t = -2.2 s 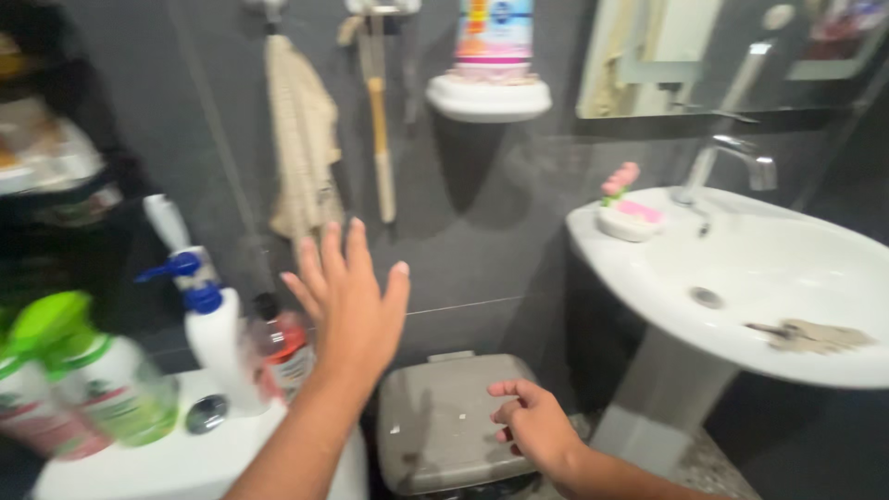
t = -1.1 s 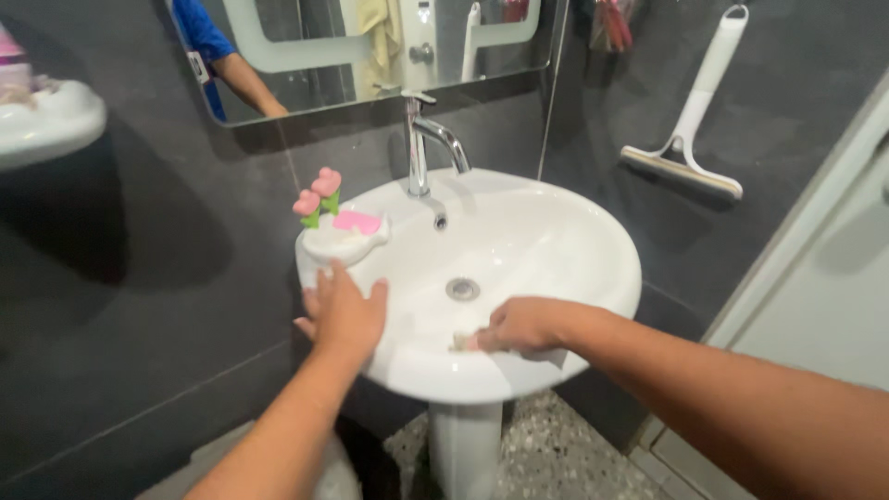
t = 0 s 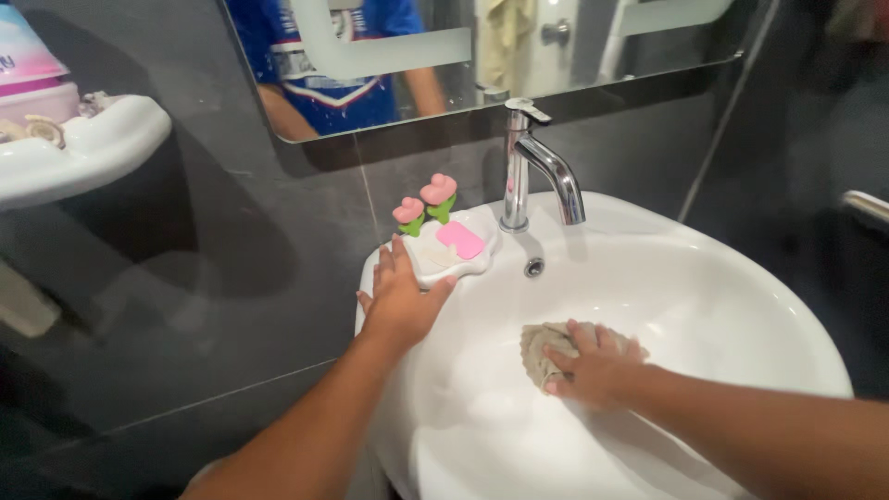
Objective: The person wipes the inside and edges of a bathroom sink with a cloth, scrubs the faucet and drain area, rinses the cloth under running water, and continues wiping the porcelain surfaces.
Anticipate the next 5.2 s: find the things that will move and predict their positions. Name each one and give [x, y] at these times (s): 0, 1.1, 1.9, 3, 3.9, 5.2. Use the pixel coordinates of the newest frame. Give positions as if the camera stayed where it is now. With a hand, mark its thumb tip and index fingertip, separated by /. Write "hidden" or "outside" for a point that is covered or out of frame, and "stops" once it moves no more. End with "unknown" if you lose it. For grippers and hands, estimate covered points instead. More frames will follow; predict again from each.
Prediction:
beige cleaning cloth: [567, 353] [540, 344] [550, 219] [532, 225] [532, 233] [531, 236]
right hand: [547, 390]/[544, 351] [532, 376]/[524, 373] [565, 227]/[559, 221] [527, 249]/[531, 249] [546, 252]/[522, 239] [533, 250]/[516, 239]

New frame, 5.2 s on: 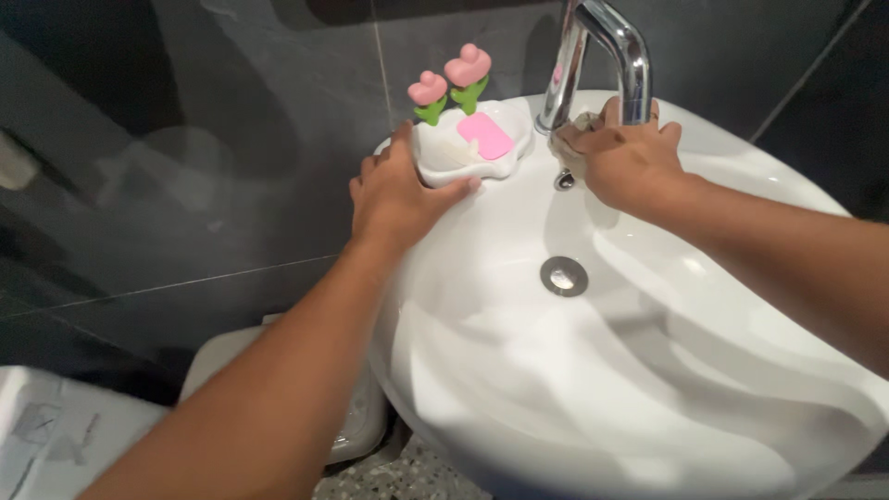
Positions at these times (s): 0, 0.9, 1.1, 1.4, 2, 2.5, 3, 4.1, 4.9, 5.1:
beige cleaning cloth: [574, 139] [583, 134] [557, 146] [536, 140] [547, 145] [555, 148] [563, 148] [557, 142] [624, 60] [630, 23]
left hand: [476, 193]/[407, 124] [487, 192]/[411, 118] stops
right hand: [576, 155]/[556, 140] [595, 144]/[573, 125] [569, 142]/[550, 133] [548, 131]/[558, 108] [557, 132]/[571, 109] [565, 144]/[557, 139] [579, 147]/[563, 142] [561, 145]/[550, 137] [617, 33]/[583, 32] outside

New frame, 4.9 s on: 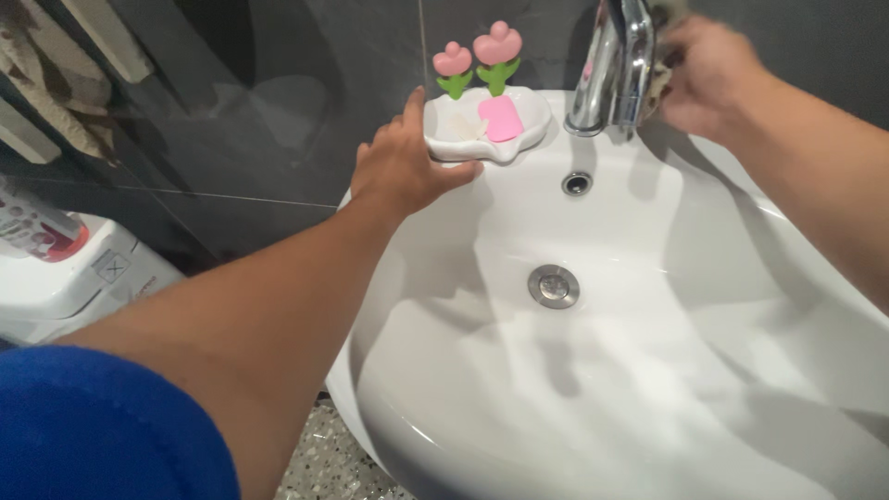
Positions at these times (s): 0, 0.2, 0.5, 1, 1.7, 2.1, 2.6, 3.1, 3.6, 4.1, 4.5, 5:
beige cleaning cloth: [663, 67] [661, 22] [570, 66] [648, 108] [826, 166] outside [710, 394] [598, 309] [566, 261] [567, 339] [598, 364] [565, 321]
right hand: [658, 35]/[625, 28] outside [620, 32]/[594, 47] [644, 148]/[645, 138] [837, 200]/[837, 183] outside [727, 438]/[739, 417] [625, 332]/[582, 304] [571, 307]/[556, 267] [526, 306]/[526, 306] [549, 321]/[546, 326] [565, 317]/[568, 325]

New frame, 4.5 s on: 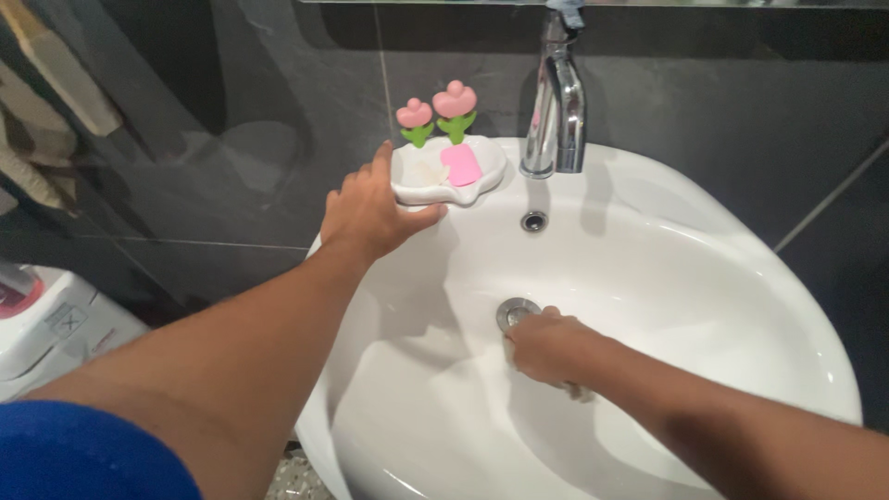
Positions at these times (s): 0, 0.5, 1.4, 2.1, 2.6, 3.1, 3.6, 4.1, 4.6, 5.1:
beige cleaning cloth: [572, 389] [538, 348] [511, 304] [533, 296] [532, 392] [369, 402] [385, 292] [544, 292] [657, 318] [582, 378]
right hand: [524, 349]/[522, 354] [538, 344]/[542, 352] [542, 342]/[509, 305] [542, 325]/[540, 309] [564, 434]/[532, 391] [400, 439]/[368, 393] [380, 332]/[382, 303] [537, 326]/[537, 279] [648, 361]/[650, 319] [557, 416]/[582, 372]

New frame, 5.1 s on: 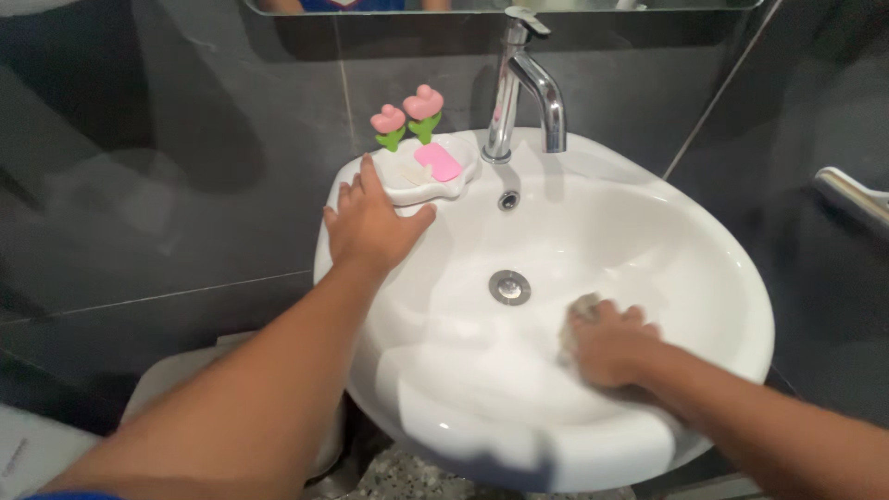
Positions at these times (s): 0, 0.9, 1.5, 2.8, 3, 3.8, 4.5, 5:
beige cleaning cloth: [579, 322] [511, 398] [735, 316] [623, 155] [577, 143] [623, 170] [595, 225] [688, 241]
left hand: [433, 214]/[365, 157] [420, 207]/[364, 162] [426, 208]/[372, 159] [408, 284]/[351, 204] [413, 290]/[359, 211] [420, 283]/[360, 205] [418, 284]/[358, 208] [410, 279]/[352, 201]
right hand: [571, 357]/[574, 319] [523, 419]/[516, 406] [729, 352]/[715, 327] [588, 168]/[605, 148] [547, 151]/[553, 141] [599, 175]/[598, 161] [592, 277]/[571, 239] [681, 282]/[658, 252]

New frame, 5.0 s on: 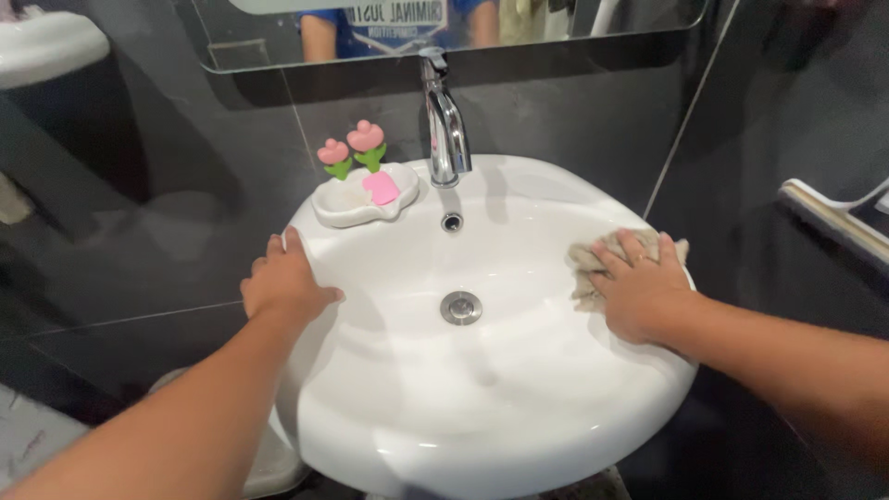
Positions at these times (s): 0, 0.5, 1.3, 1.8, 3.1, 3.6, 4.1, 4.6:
beige cleaning cloth: [617, 261] [576, 380] [437, 405] [431, 362] [397, 315] [467, 307] [520, 346] [499, 392]
left hand: [339, 301]/[287, 230] [306, 330]/[292, 268] [380, 310]/[406, 340] [430, 422]/[406, 372] [368, 166]/[397, 172] [400, 303]/[394, 283] [322, 324]/[361, 308] [406, 382]/[434, 365]
right hand: [607, 303]/[592, 274] [580, 413]/[592, 401] [441, 357]/[410, 383] [464, 307]/[397, 330] [436, 249]/[464, 250] [530, 109]/[519, 153] [720, 209]/[715, 240] [576, 347]/[552, 349]

